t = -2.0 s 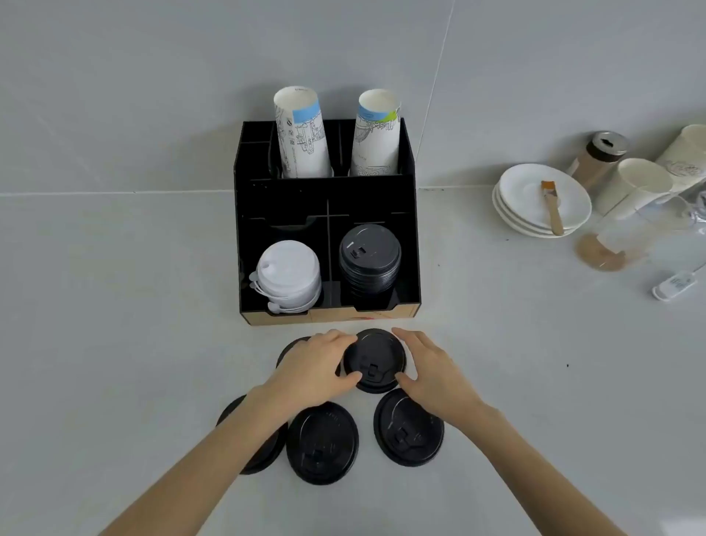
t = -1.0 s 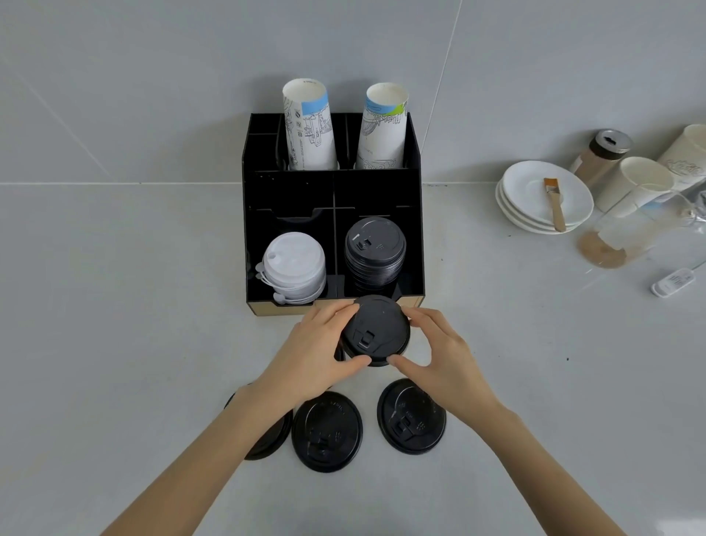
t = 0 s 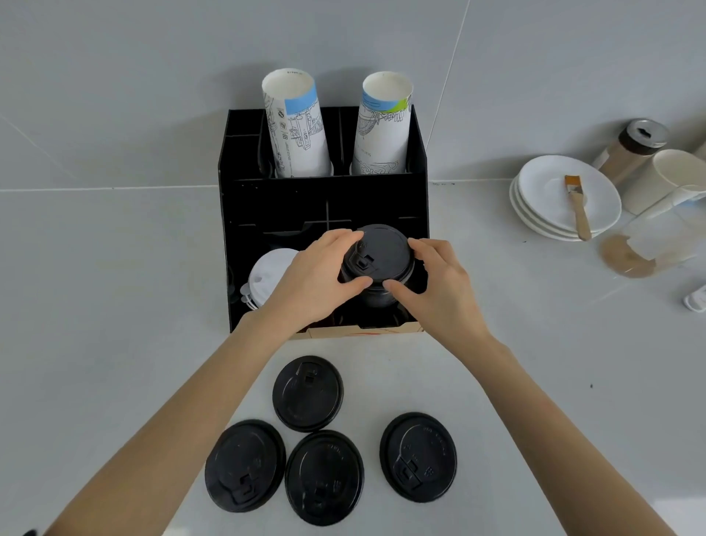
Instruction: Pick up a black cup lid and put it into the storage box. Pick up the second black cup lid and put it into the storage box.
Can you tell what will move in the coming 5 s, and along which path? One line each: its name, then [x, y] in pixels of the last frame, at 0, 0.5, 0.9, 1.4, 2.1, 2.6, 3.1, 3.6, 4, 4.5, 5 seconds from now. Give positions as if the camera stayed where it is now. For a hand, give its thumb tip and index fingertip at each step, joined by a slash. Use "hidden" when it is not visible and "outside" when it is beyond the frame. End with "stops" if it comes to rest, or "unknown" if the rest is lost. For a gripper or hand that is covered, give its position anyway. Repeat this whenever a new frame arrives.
black cup lid: [418, 456] [418, 456] [418, 456] [418, 456] [418, 458] [413, 451] [389, 391] [374, 297] [379, 262] [377, 253] [376, 255]
left hand: [370, 275]/[362, 225] [370, 279]/[363, 233] [367, 286]/[359, 238] [381, 358]/[379, 303] [403, 473]/[405, 414] [404, 478]/[403, 415] [384, 416]/[373, 348] [365, 317]/[353, 261] [371, 281]/[358, 233] [371, 272]/[356, 229] [369, 278]/[355, 235]
right hand: [387, 278]/[404, 235] [386, 281]/[406, 241] [397, 291]/[416, 244] [422, 353]/[434, 300] [428, 491]/[440, 424] [424, 484]/[433, 422] [397, 421]/[412, 359] [383, 321]/[398, 267] [388, 285]/[403, 240] [385, 277]/[398, 235] [385, 282]/[397, 238]

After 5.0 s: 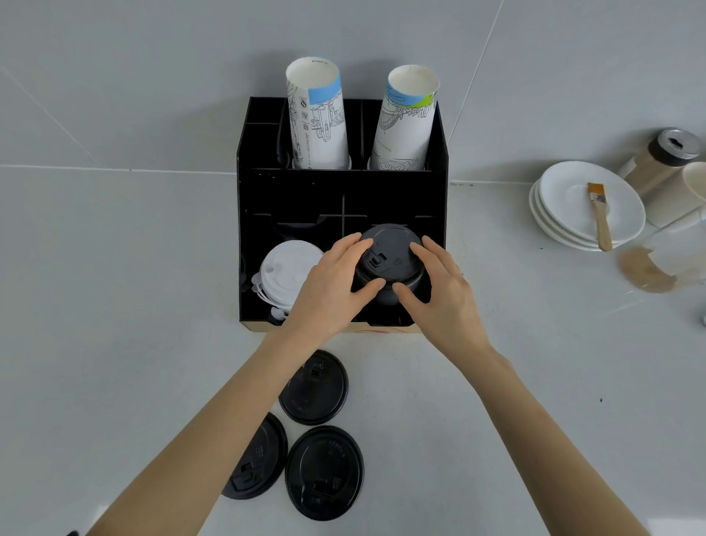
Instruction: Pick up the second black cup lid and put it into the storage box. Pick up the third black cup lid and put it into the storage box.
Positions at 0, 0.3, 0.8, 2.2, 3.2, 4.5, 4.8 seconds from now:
black cup lid: [312, 387] [312, 387] [312, 387] [338, 385] [361, 366] [393, 247] [390, 252]
left hand: [381, 276]/[370, 232] [364, 291]/[354, 244] [304, 374]/[295, 328] [329, 404]/[323, 344] [355, 398]/[341, 323] [390, 273]/[360, 227] [390, 275]/[358, 235]
right hand: [397, 281]/[413, 237] [392, 290]/[406, 242] [340, 377]/[346, 329] [334, 414]/[346, 354] [368, 397]/[385, 327] [412, 267]/[413, 217] [399, 272]/[405, 221]

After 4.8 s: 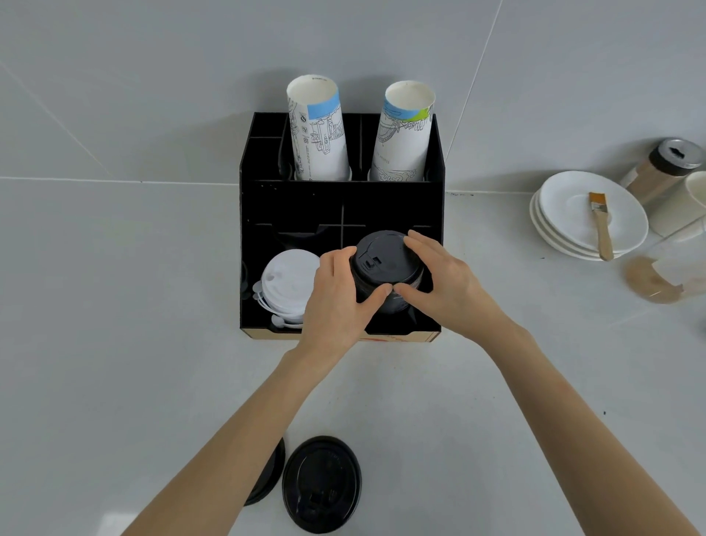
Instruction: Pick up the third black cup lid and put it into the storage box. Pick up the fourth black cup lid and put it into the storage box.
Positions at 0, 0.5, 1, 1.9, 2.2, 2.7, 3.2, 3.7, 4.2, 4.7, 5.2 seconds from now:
black cup lid: [321, 484] [321, 484] [321, 484] [320, 486] [325, 489] [331, 480] [349, 429] [378, 334] [390, 268] [388, 260] [389, 262]
left hand: [387, 283]/[356, 244] [383, 291]/[357, 250] [356, 318]/[335, 272] [318, 497]/[304, 434] [323, 515]/[305, 443] [335, 510]/[318, 431] [349, 473]/[342, 380] [362, 352]/[348, 291] [374, 287]/[362, 238] [378, 278]/[365, 234] [380, 277]/[367, 234]
right hand: [396, 281]/[402, 231] [400, 288]/[405, 238] [393, 310]/[401, 253] [353, 499]/[353, 430] [351, 514]/[347, 447] [344, 510]/[353, 442] [362, 463]/[373, 390] [392, 361]/[410, 307] [404, 290]/[422, 242] [396, 285]/[419, 238] [395, 286]/[421, 242]

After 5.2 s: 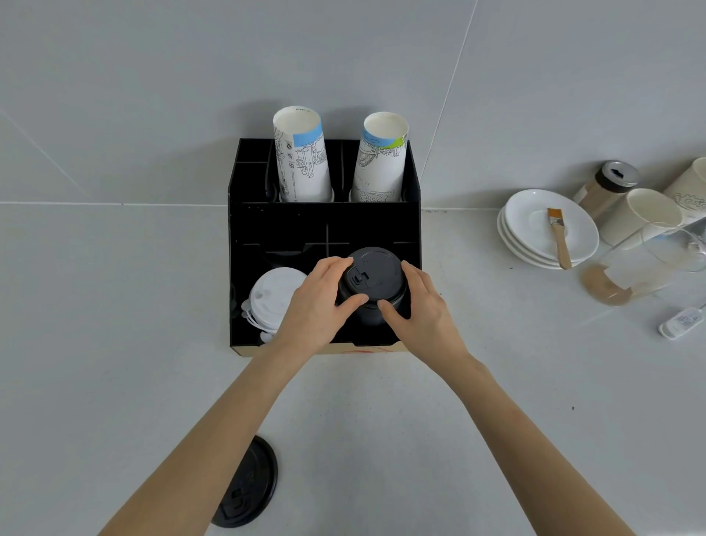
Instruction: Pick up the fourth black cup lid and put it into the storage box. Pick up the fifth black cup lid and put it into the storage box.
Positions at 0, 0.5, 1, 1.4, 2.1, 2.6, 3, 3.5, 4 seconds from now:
black cup lid: [239, 481] [239, 481] [239, 481] [239, 481] [244, 465] [281, 412] [335, 351] [372, 289] [373, 273]
left hand: [365, 291]/[352, 251] [345, 307]/[329, 262] [253, 398]/[240, 352] [218, 486]/[200, 438] [249, 508]/[225, 419] [287, 447]/[253, 369] [332, 380]/[312, 312] [365, 311]/[348, 255] [368, 292]/[352, 244]
right hand: [380, 299]/[402, 257] [376, 304]/[398, 257] [299, 389]/[307, 334] [268, 468]/[258, 412] [260, 484]/[258, 411] [291, 443]/[301, 374] [342, 384]/[364, 320] [376, 317]/[397, 263] [380, 296]/[397, 251]

